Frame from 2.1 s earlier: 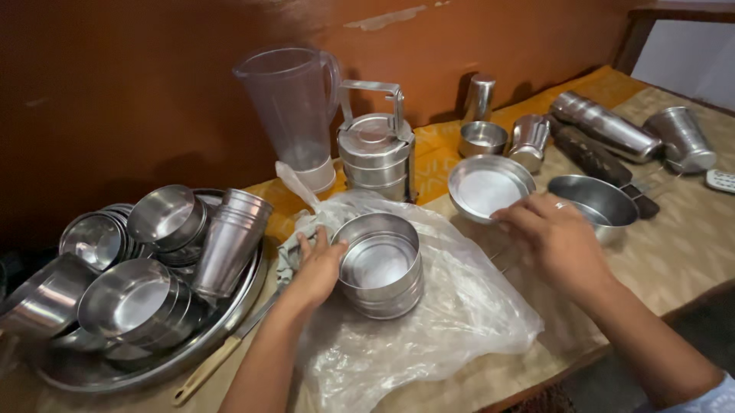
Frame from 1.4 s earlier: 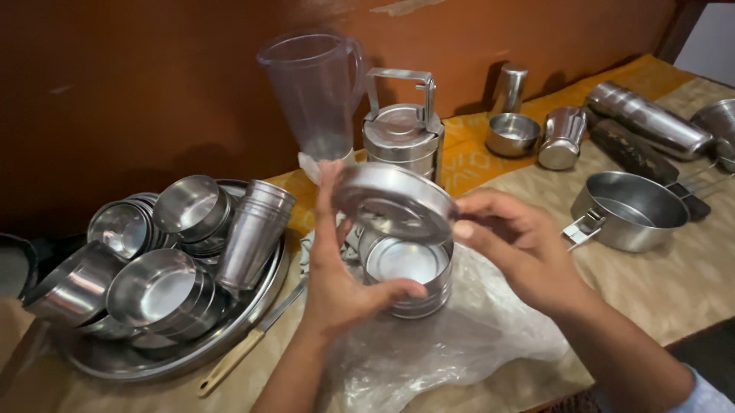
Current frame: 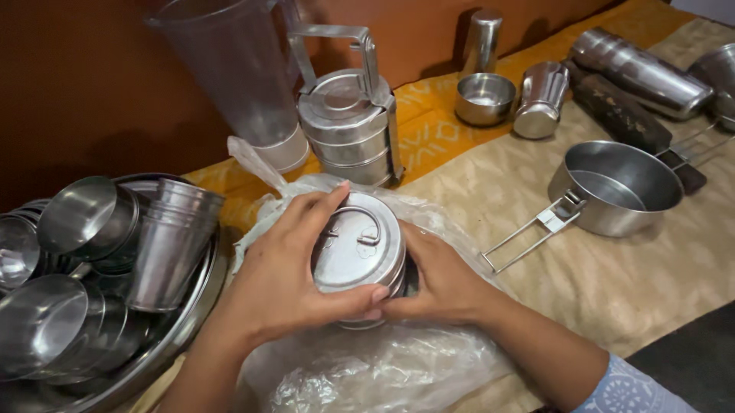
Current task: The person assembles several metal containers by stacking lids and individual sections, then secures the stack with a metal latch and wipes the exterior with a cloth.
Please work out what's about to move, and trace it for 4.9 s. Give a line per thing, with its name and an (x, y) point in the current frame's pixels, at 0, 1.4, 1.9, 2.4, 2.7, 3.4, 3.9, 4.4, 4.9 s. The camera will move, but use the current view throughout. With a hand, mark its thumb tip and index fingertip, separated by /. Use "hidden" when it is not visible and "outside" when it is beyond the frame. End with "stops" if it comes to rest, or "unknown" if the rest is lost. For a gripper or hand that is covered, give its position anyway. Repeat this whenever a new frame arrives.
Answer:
round steel lid with wire handle: (355, 242) (348, 235) (343, 243) (327, 248) (277, 226) (70, 129) (78, 156) (104, 151) (110, 151)
round steel tiffin section: (388, 281) (379, 278) (371, 287) (356, 280) (301, 267) (197, 166) (169, 199) (190, 177) (201, 179)
left hand: (375, 297)/(344, 184) (365, 283)/(346, 190) (333, 310)/(332, 183) (327, 322)/(316, 186) (291, 281)/(262, 180) (11, 190)/(93, 103) (46, 217)/(94, 122) (68, 195)/(101, 119) (188, 270)/(112, 113)
right hand: (380, 312)/(369, 219) (376, 314)/(367, 221) (378, 314)/(376, 206) (366, 320)/(362, 209) (312, 296)/(312, 195) (207, 139)/(200, 78) (145, 201)/(162, 37) (188, 149)/(183, 82) (199, 149)/(191, 81)

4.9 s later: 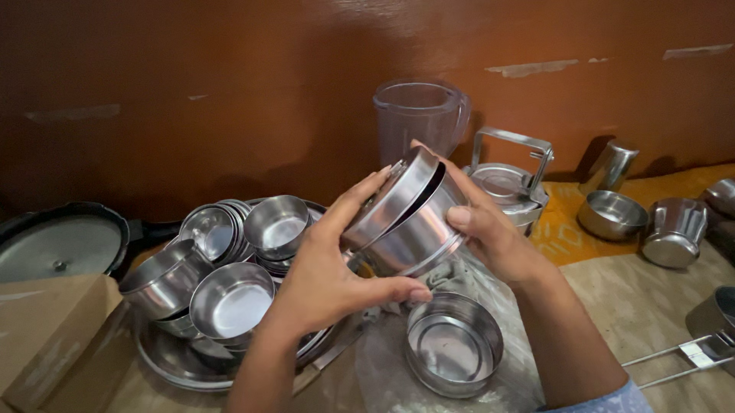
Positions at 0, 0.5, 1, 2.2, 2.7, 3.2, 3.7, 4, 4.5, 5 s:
round steel lid with wire handle: (390, 197) (398, 200) (401, 194) (453, 180) (402, 195) (385, 210) (369, 210) (376, 220) stops
round steel tiffin section: (418, 227) (422, 232) (423, 228) (435, 230) (396, 247) (388, 249) (368, 249) (374, 260) (376, 263) (385, 262)
left hand: (424, 295)/(389, 171) (426, 298)/(396, 172) (430, 290)/(388, 176) (466, 267)/(394, 177) (388, 307)/(355, 203) (333, 280)/(341, 183) (359, 269)/(322, 194) (435, 308)/(341, 204) (405, 286)/(333, 209) (407, 287)/(338, 230)
right hand: (450, 211)/(420, 155) (462, 220)/(432, 169) (458, 209)/(432, 164) (532, 173)/(486, 175) (486, 204)/(417, 194) (477, 212)/(408, 215) (434, 201)/(387, 200) (390, 257)/(376, 200) (434, 244)/(376, 187) (438, 247)/(382, 175)

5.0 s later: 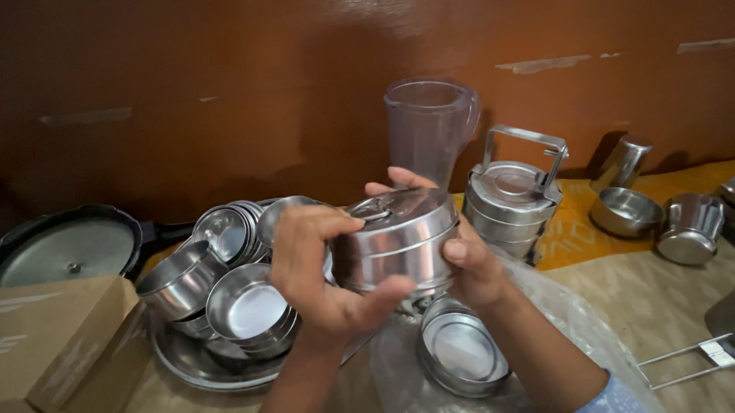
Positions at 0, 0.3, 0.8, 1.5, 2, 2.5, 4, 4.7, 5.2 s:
round steel lid with wire handle: (396, 218) (392, 201) (402, 207) (405, 206) (401, 214) (472, 244) (465, 281) (462, 292) (463, 292)
round steel tiffin section: (402, 262) (402, 240) (411, 245) (407, 246) (406, 274) (474, 297) (517, 308) (522, 292) (516, 299)
left hand: (426, 287)/(355, 230) (378, 222)/(355, 188) (359, 216)/(364, 172) (365, 211)/(388, 206) (368, 226)/(372, 181) (430, 242)/(440, 211) (492, 346)/(444, 250) (476, 328)/(416, 239) (474, 338)/(430, 242)
right hand: (456, 246)/(395, 175) (432, 230)/(410, 169) (497, 214)/(434, 184) (479, 201)/(425, 195) (473, 205)/(425, 167) (536, 220)/(478, 220) (554, 282)/(501, 243) (516, 333)/(519, 230) (503, 344)/(506, 237)

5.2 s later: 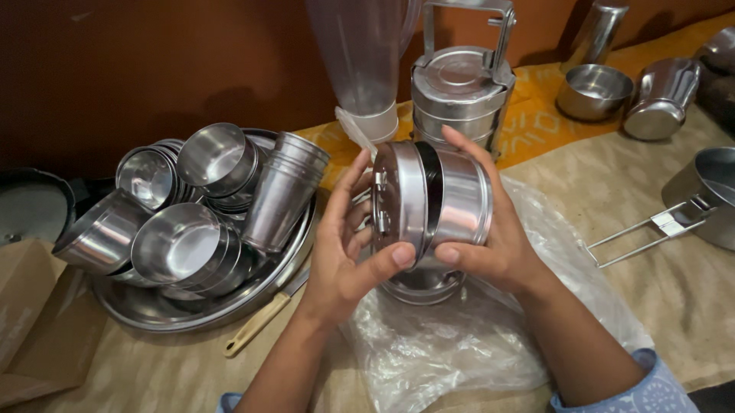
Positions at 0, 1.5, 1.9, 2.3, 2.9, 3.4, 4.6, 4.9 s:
round steel lid with wire handle: (397, 203) (404, 208) (394, 193) (371, 191) (387, 213) (401, 217) (361, 201) (442, 216)
round steel tiffin section: (455, 203) (460, 204) (450, 203) (509, 153) (518, 176) (517, 207) stops
steel tiffin base with wire latches: (704, 196) (704, 196) (704, 196) (704, 196) (704, 196) outside (538, 299) (540, 336)
left hand: (402, 252)/(363, 153) (420, 271)/(382, 157) (405, 249)/(379, 152) (358, 234)/(348, 150) (407, 249)/(367, 170) (422, 262)/(384, 173) (355, 228)/(342, 165) (441, 264)/(412, 152)
right hand: (440, 254)/(449, 133) (441, 268)/(451, 133) (442, 251)/(450, 136) (583, 148)/(515, 122) (471, 227)/(533, 136) (656, 219)/(659, 176) (412, 308)/(412, 272) (552, 264)/(532, 239)

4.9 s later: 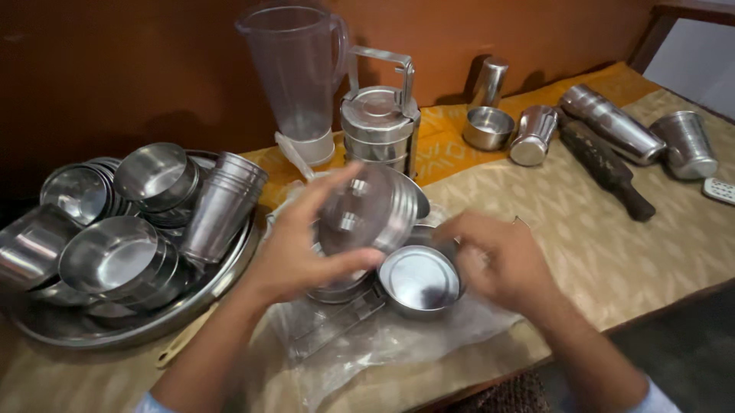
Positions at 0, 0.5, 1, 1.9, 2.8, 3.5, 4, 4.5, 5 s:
round steel lid with wire handle: (367, 213) (430, 261) (422, 254) (439, 262) (428, 271) (419, 265) (409, 284) (485, 191) (478, 179)
round steel tiffin section: (335, 283) (335, 283) (335, 283) (335, 283) (335, 283) (335, 283) (335, 283) (323, 260) (323, 232)
steel tiffin base with wire latches: (421, 275) (443, 293) (451, 274) (429, 262) stops
left hand: (367, 251)/(343, 162) (442, 316)/(428, 221) (440, 302)/(411, 220) (451, 336)/(426, 221) (409, 265)/(400, 236) (398, 261)/(386, 226) (415, 324)/(390, 202) (336, 235)/(316, 197) (341, 276)/(320, 185)
right hand: (455, 251)/(440, 233) (469, 224)/(453, 221) (467, 222)/(452, 216) (466, 234)/(451, 229) (458, 248)/(449, 235) (431, 300)/(417, 218) (394, 267)/(389, 229) (504, 161)/(500, 149) (516, 162)/(508, 155)

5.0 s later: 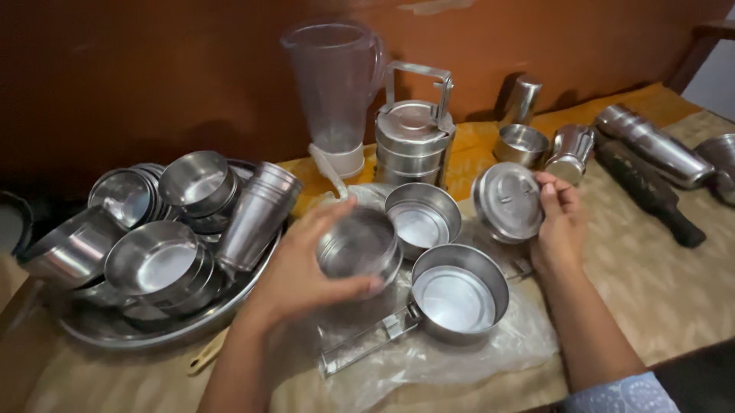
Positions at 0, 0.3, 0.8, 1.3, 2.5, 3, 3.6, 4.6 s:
round steel lid with wire handle: (508, 202) (496, 204) (494, 209) (491, 209) (496, 210) (487, 192) (484, 199) (489, 215)
round steel tiffin section: (421, 217) (421, 217) (421, 217) (421, 217) (456, 237) (466, 294) (471, 303) (443, 234)
round steel tiffin section: (358, 251) (427, 196) (421, 204) (423, 203) (438, 190) (470, 241) (473, 251) (417, 186)
left hand: (375, 296)/(355, 204) (450, 226)/(424, 147) (437, 238)/(424, 160) (418, 255)/(407, 150) (429, 252)/(413, 148) (447, 303)/(460, 190) (449, 317)/(466, 205) (420, 257)/(397, 158)
right hand: (547, 185)/(539, 179) (535, 191)/(528, 184) (530, 192)/(523, 185) (528, 191)/(519, 185) (508, 200)/(504, 190) (507, 199)/(502, 191) (507, 201)/(504, 191) (497, 206)/(498, 196)

